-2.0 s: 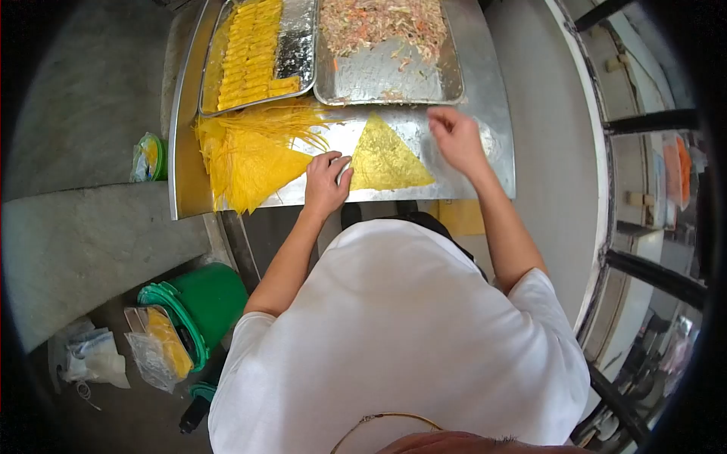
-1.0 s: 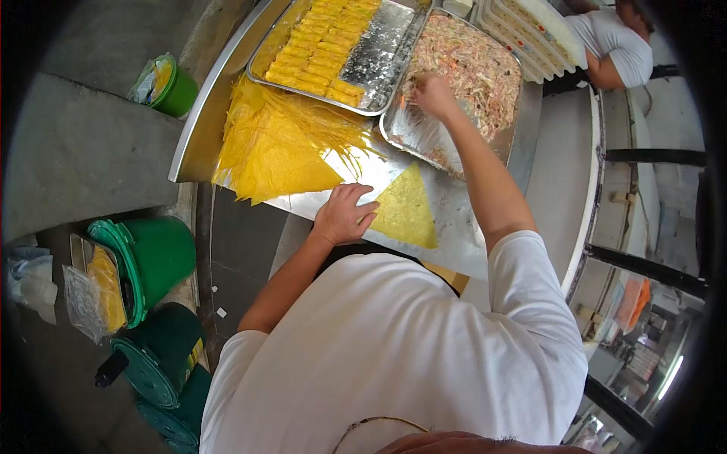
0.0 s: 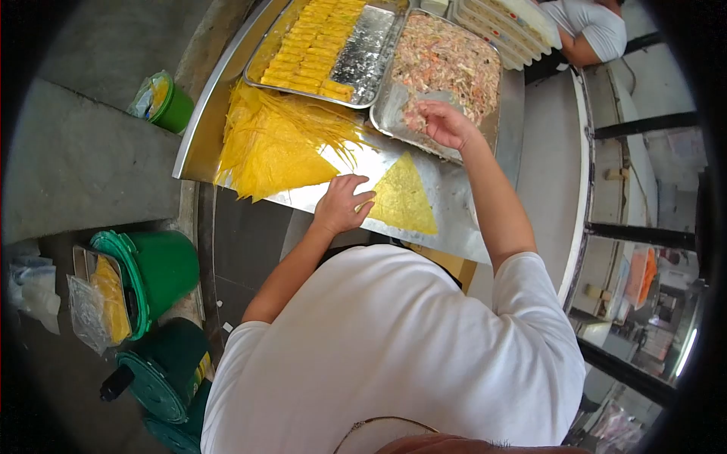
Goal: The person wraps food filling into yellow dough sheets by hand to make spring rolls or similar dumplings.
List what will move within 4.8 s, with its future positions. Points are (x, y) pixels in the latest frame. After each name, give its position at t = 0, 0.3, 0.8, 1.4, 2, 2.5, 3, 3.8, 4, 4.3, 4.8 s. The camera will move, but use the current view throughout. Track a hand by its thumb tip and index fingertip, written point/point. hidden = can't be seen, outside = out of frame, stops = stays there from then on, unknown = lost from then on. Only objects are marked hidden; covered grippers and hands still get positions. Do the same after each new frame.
clump of meat and vegetable filling: (415, 118) (439, 118) (442, 115) (426, 128) (425, 148) (392, 204) (393, 205) (389, 205) (399, 206) stops
right hand: (420, 105)/(410, 105) (439, 107)/(438, 108) (436, 105)/(435, 106) (424, 126)/(429, 121) (426, 139)/(417, 137) (406, 208)/(403, 200) (406, 209)/(404, 206) (395, 206)/(390, 199) (422, 195)/(419, 182) (407, 219)/(410, 196) (416, 209)/(411, 194)

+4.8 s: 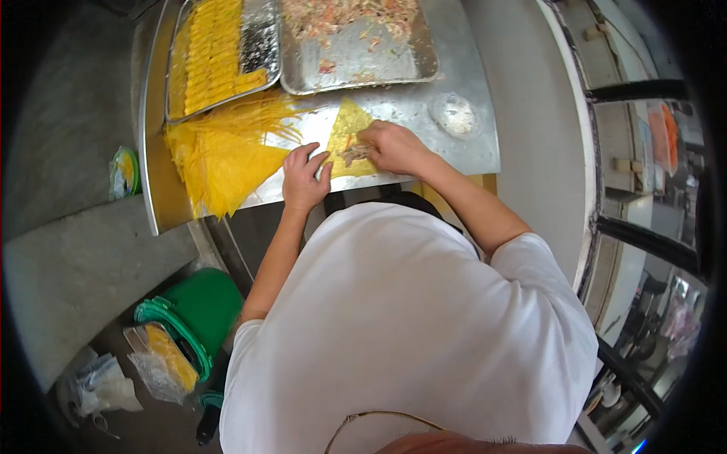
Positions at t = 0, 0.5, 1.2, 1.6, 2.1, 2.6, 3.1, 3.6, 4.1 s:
small pinch of filling: hidden hidden (372, 74) (375, 69) (355, 90) (367, 148) (367, 149) hidden hidden
right hand: (375, 150)/(364, 137) (402, 55)/(397, 46) (358, 73)/(371, 73) (372, 67)/(372, 67) (359, 89)/(353, 95) (369, 151)/(374, 147) (372, 149)/(368, 145) (391, 145)/(381, 129) (398, 153)/(401, 148)

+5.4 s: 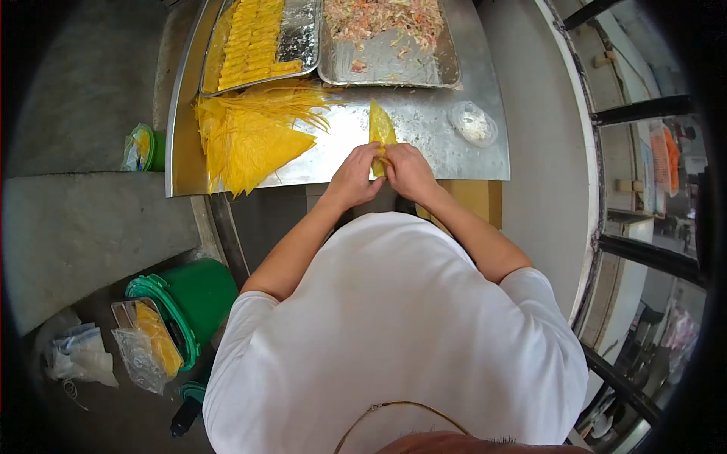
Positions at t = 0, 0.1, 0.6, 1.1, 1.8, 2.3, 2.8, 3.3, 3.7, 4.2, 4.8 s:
yellow dough wrapper: (381, 136) (382, 137) (385, 151) (384, 150) (384, 143) (383, 135) (389, 141) (388, 140) (386, 139) (385, 141) (378, 136)
left hand: (381, 176)/(379, 153) (384, 178)/(383, 144) (372, 185)/(388, 153) (378, 170)/(381, 160) (381, 161)/(382, 149) (384, 148)/(384, 138) (382, 154)/(384, 138) (381, 152)/(383, 134) (380, 151)/(379, 134) (380, 151)/(377, 135) (378, 145)/(375, 133)
right hand: (387, 165)/(387, 157) (389, 167)/(387, 158) (410, 180)/(396, 154) (397, 169)/(393, 159) (391, 164)/(388, 153) (391, 150)/(391, 143) (405, 146)/(404, 133) (488, 142)/(478, 127) (490, 140)/(480, 119) (401, 130)/(374, 118) (388, 144)/(386, 131)

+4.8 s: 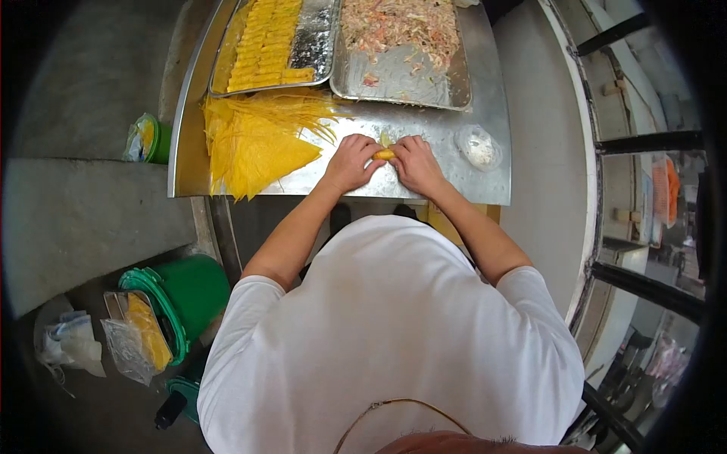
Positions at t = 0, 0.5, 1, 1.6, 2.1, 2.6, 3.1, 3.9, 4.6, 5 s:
yellow dough wrapper: (384, 153) (386, 137) (383, 132) (348, 119) (300, 66) stops
yellow dough wrapper: hidden hidden hidden hidden hidden hidden (258, 162) (260, 157) (265, 145) (264, 146)
left hand: (384, 163)/(382, 151) (382, 143)/(381, 132) (363, 126)/(363, 115) (174, 126)/(156, 123) (182, 123)/(161, 122) (185, 123)/(162, 121) (184, 123)/(163, 120) (274, 183)/(272, 181) (269, 167)/(271, 174) (267, 167)/(270, 175)
right hand: (393, 162)/(393, 149) (393, 147)/(390, 134) (393, 140)/(389, 117) (340, 116)/(337, 113) (294, 66)/(294, 61) (294, 54)/(290, 51) (278, 175)/(277, 170) (282, 157)/(286, 158) (279, 164)/(284, 164) (279, 165)/(282, 167)

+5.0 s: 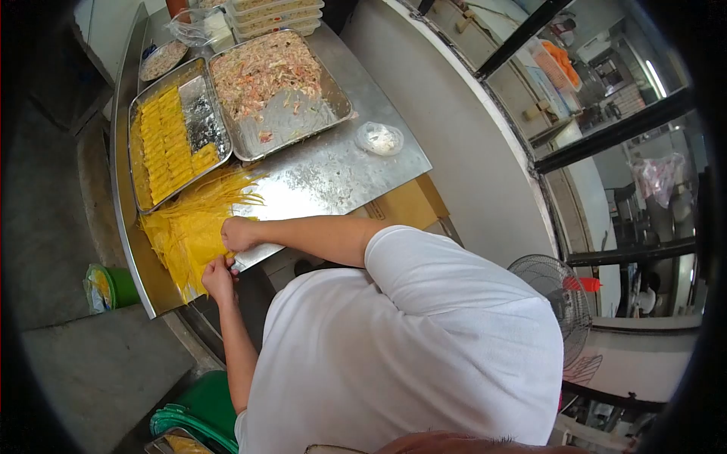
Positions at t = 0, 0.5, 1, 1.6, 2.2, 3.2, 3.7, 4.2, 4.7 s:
yellow dough wrapper: (208, 236) (208, 238) (206, 246) (206, 253) (199, 256) (198, 255) (204, 257) (216, 220) (282, 151)
left hand: (220, 254)/(226, 259) (217, 256)/(223, 257) (202, 265)/(202, 265) (194, 260)/(201, 258) (209, 272)/(198, 265) (208, 267)/(200, 265) (209, 269)/(200, 266) (220, 246)/(205, 230) (224, 247)/(203, 231)
right hand: (229, 246)/(232, 246) (230, 265)/(232, 250) (222, 238)/(224, 239) (231, 257)/(225, 258) (217, 265)/(217, 261) (219, 263)/(221, 261) (211, 247)/(217, 246) (219, 218)/(220, 217) (314, 144)/(312, 150)

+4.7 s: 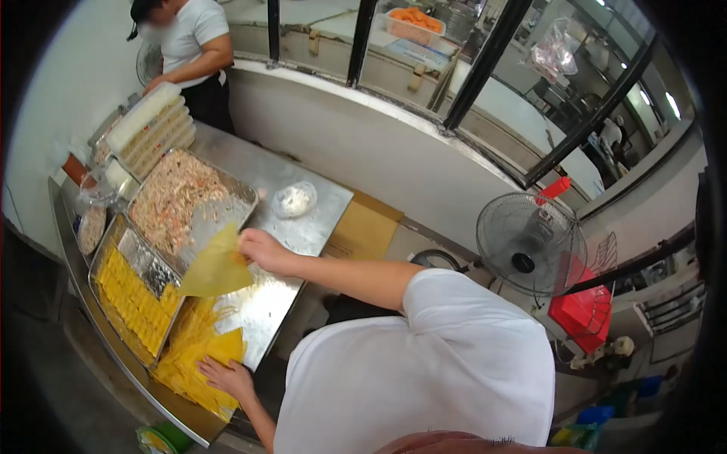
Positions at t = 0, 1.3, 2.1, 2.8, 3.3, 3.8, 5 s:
yellow dough wrapper: (216, 268) (238, 239) (252, 304) (259, 291) (260, 281) stops
left hand: (227, 361)/(204, 358) (260, 362)/(248, 368) (252, 312)/(237, 313) (244, 297)/(229, 286) (250, 295)/(239, 287) (254, 306)/(247, 299) (254, 309)/(244, 304)
right hand: (237, 246)/(239, 252) (234, 231)/(236, 235) (263, 291)/(256, 289) (270, 272)/(271, 269) (268, 250)/(265, 247) (180, 230)/(179, 226) (193, 246)/(193, 242)

